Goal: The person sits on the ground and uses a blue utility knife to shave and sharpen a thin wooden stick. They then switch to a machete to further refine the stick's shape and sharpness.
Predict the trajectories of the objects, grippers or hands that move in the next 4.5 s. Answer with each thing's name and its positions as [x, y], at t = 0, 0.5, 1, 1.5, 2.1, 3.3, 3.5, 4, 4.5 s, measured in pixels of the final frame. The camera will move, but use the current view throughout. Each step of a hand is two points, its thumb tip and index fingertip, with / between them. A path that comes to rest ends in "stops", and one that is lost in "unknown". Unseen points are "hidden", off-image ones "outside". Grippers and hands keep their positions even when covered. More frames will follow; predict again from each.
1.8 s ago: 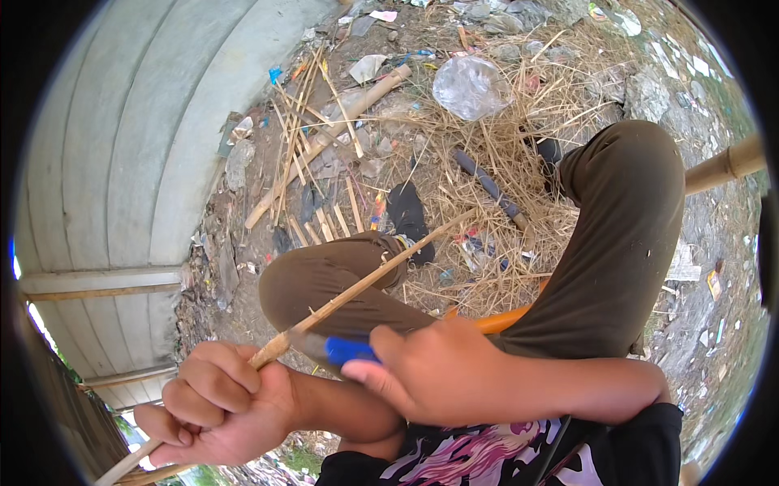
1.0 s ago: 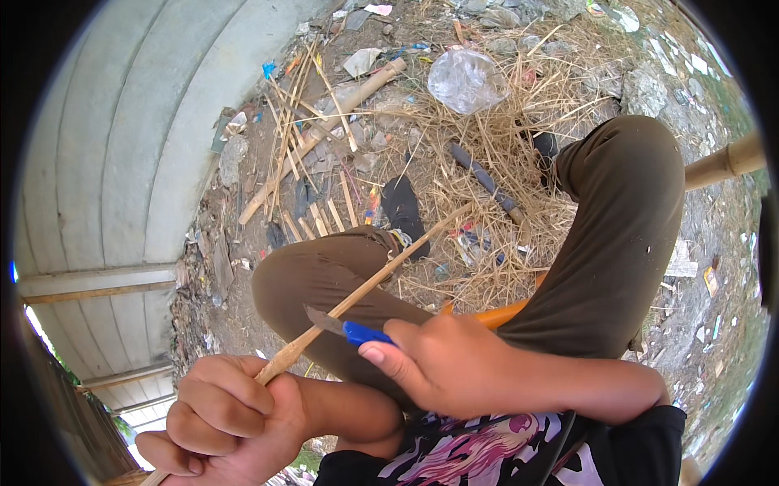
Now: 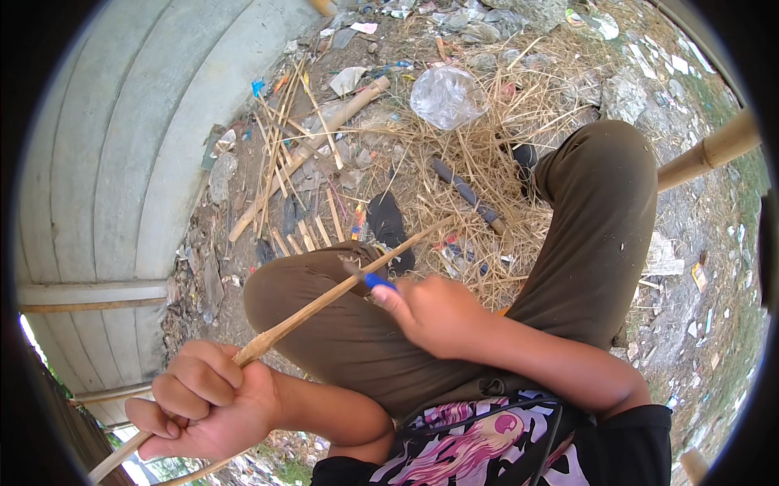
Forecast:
thin bamboo stick: [260, 344] [257, 336] [251, 338] [236, 324] [239, 272] [207, 196] [205, 198] [196, 223] [212, 217]
blue utility knife: [376, 283] [416, 249] [403, 246] [394, 254] [423, 223] [409, 227] [407, 228] [294, 215] [286, 226]
left hand: [143, 459]/[180, 431] [140, 439]/[171, 410] [140, 430]/[169, 393] [122, 401]/[157, 368] [84, 331]/[131, 289] [99, 179]/[110, 174] [93, 183]/[115, 164] [63, 239]/[108, 215] [41, 262]/[97, 227]
right hand: [377, 298]/[408, 315] [413, 259]/[434, 287] [407, 252]/[421, 278] [395, 260]/[414, 278] [424, 220]/[425, 254] [409, 230]/[415, 262] [407, 231]/[416, 262] [299, 229]/[322, 259] [289, 247]/[310, 272]

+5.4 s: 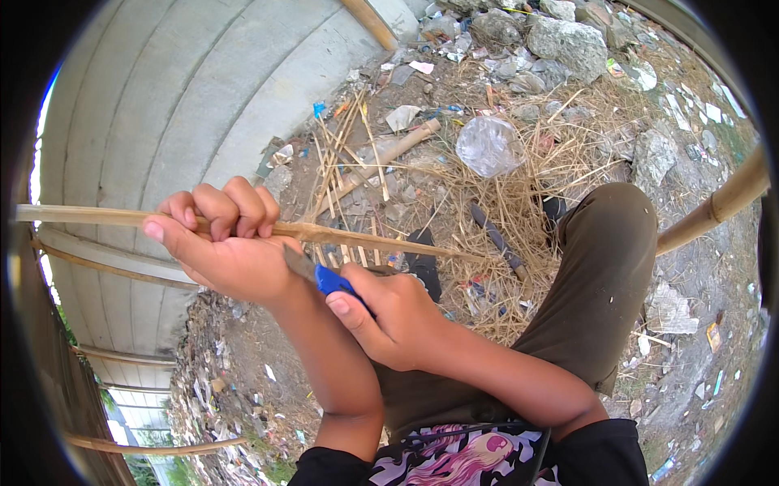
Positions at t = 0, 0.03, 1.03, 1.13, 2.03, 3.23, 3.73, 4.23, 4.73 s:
thin bamboo stick: [310, 232] [310, 229] [287, 246] [287, 251] [166, 372] [467, 282] [493, 267] [487, 270] [490, 352]
blue utility knife: [331, 282] [340, 269] [346, 261] [347, 263] [323, 333] [541, 129] [534, 252] [531, 251] [573, 239]
left hand: [138, 221]/[192, 212] [139, 219]/[192, 211] [141, 251]/[193, 237] [143, 261]/[193, 245] outside/[156, 469] [465, 318]/[480, 321] [497, 292]/[493, 304] [490, 295]/[483, 300] [479, 379]/[472, 375]
right hand: [343, 280]/[355, 284] [347, 279]/[357, 284] [346, 275]/[363, 282] [349, 277]/[364, 286] [291, 363]/[326, 366] [520, 144]/[518, 175] [539, 244]/[555, 249] [537, 238]/[555, 255] [577, 232]/[583, 255]

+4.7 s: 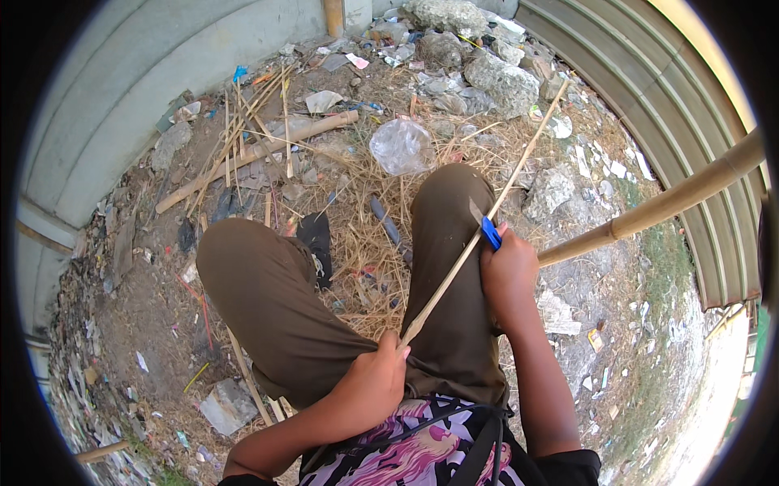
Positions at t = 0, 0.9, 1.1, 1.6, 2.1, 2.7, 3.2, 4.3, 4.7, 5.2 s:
thin bamboo stick: [416, 326] [433, 254] [425, 283] [443, 257] [430, 286] [371, 375] [433, 288] [422, 286] [391, 332] [344, 377]
blue utility knife: [491, 232] [463, 253] [480, 241] [473, 249] [473, 259] [514, 242] [499, 239] [460, 264] [466, 257] [475, 252]
left hand: [409, 352]/[397, 350] [435, 273]/[422, 281] [421, 312]/[407, 316] [440, 286]/[424, 293] [423, 318]/[407, 320] [362, 399]/[348, 400] [424, 311]/[423, 323] [418, 305]/[406, 329] [382, 355]/[372, 375] [332, 399]/[322, 413]
right hand: [497, 226]/[497, 247] [476, 235]/[480, 257] [489, 233]/[492, 256] [479, 235]/[484, 255] [486, 237]/[490, 259] [513, 241]/[510, 259] [504, 237]/[504, 257] [477, 253]/[482, 273] [483, 249]/[485, 270] [491, 247]/[489, 264]

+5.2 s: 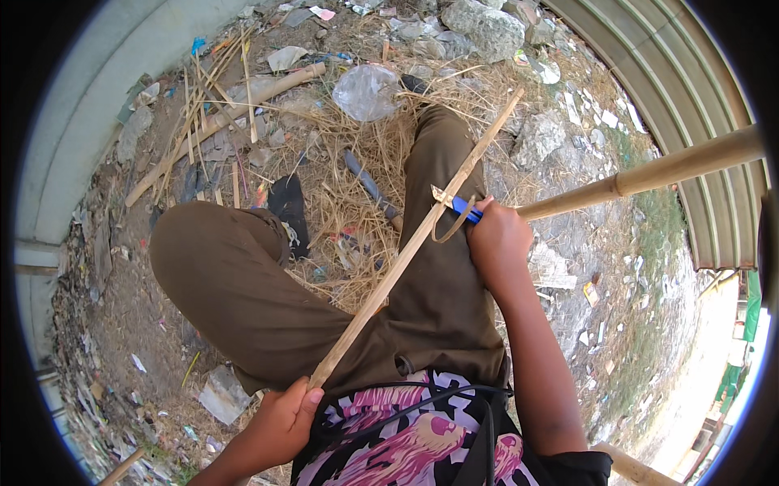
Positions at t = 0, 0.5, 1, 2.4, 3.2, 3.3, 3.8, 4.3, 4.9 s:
thin bamboo stick: [329, 364] [332, 354] [363, 309] [370, 300] [333, 345] [346, 349] [339, 367] [344, 345] [343, 339]
blue utility knife: [464, 209] [469, 192] [454, 211] [447, 205] [432, 207] [443, 210] [452, 217] [454, 205] [477, 197]
left hand: [318, 392]/[312, 405] [326, 377]/[320, 394] [362, 334]/[348, 345] [363, 335]/[348, 341] [328, 379]/[315, 384] [342, 382]/[330, 386] [336, 400]/[321, 403] [338, 376]/[326, 384] [340, 367]/[331, 376]
right hand: [482, 203]/[480, 221] [473, 212]/[489, 228] [463, 203]/[470, 227] [459, 210]/[463, 220] [452, 199]/[453, 219] [459, 202]/[460, 224] [469, 202]/[471, 223] [452, 206]/[463, 226] [470, 199]/[471, 220]

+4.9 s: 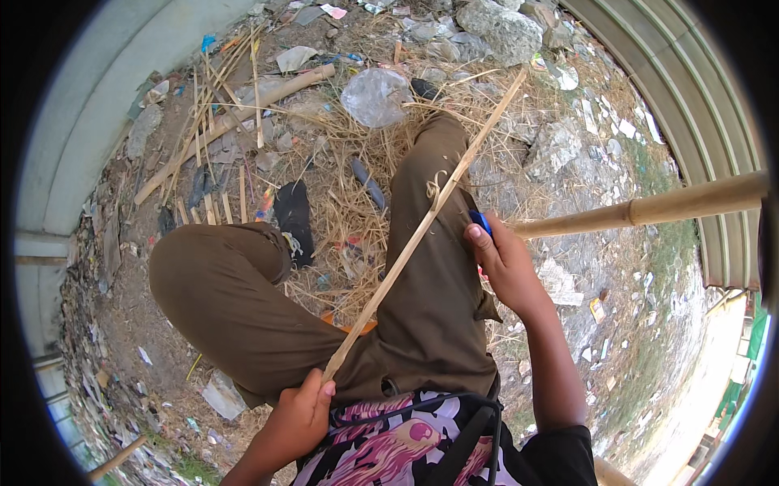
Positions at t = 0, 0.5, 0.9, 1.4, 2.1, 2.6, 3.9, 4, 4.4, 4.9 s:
thin bamboo stick: [337, 358] [342, 364] [347, 362] [343, 361] [346, 357] [349, 360] [348, 351] [349, 351] [350, 356] [356, 350]
blue utility knife: [480, 221] [453, 219] [462, 224] [466, 232] [458, 222] [460, 226] [450, 205] [448, 207] [454, 214] [465, 220]
left hand: [332, 386]/[324, 392] [337, 390]/[324, 394] [340, 387]/[330, 390] [338, 382]/[326, 390] [342, 382]/[333, 388] [346, 384]/[337, 389] [345, 377]/[335, 378] [345, 378]/[335, 379] [347, 378]/[338, 381] [351, 375]/[340, 379]
right hand: [472, 224]/[472, 244] [461, 219]/[468, 242] [468, 223]/[474, 252] [474, 230]/[477, 258] [469, 222]/[475, 252] [466, 227]/[473, 258] [456, 207]/[467, 231] [454, 207]/[464, 232] [459, 214]/[470, 246] [476, 216]/[473, 253]

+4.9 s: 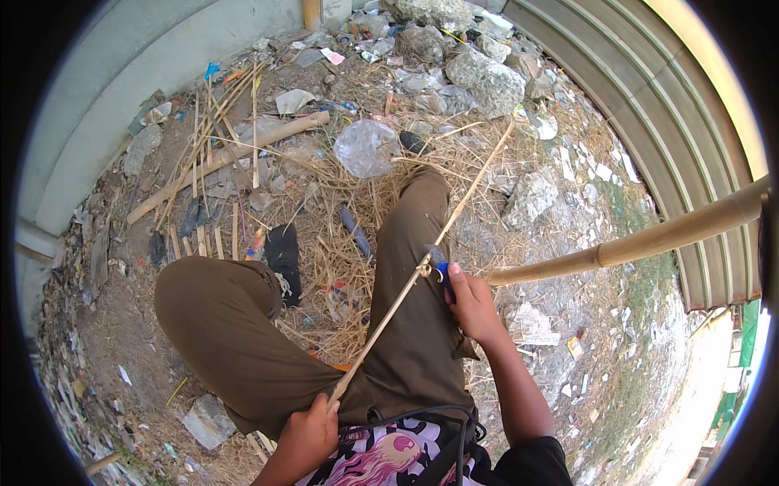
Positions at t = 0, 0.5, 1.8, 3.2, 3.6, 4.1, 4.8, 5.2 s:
thin bamboo stick: [342, 385] [339, 387] [335, 381] [323, 407] [327, 400] [365, 337] [370, 332] [354, 359]
blue utility knife: [444, 269] [448, 244] [438, 242] [452, 238] [481, 244] [416, 321] [404, 324] [406, 319]
left hand: [338, 408]/[326, 412] [335, 408]/[324, 411] [332, 403]/[321, 422] [319, 426]/[310, 450] [317, 419]/[315, 447] [356, 361]/[339, 379] [363, 350]/[352, 371] [348, 377]/[339, 398]
right hand: [454, 265]/[451, 298] [433, 245]/[441, 242] [436, 253]/[455, 258] [448, 243]/[458, 256] [480, 247]/[465, 271] [415, 331]/[437, 333] [402, 334]/[428, 336] [401, 329]/[429, 334]

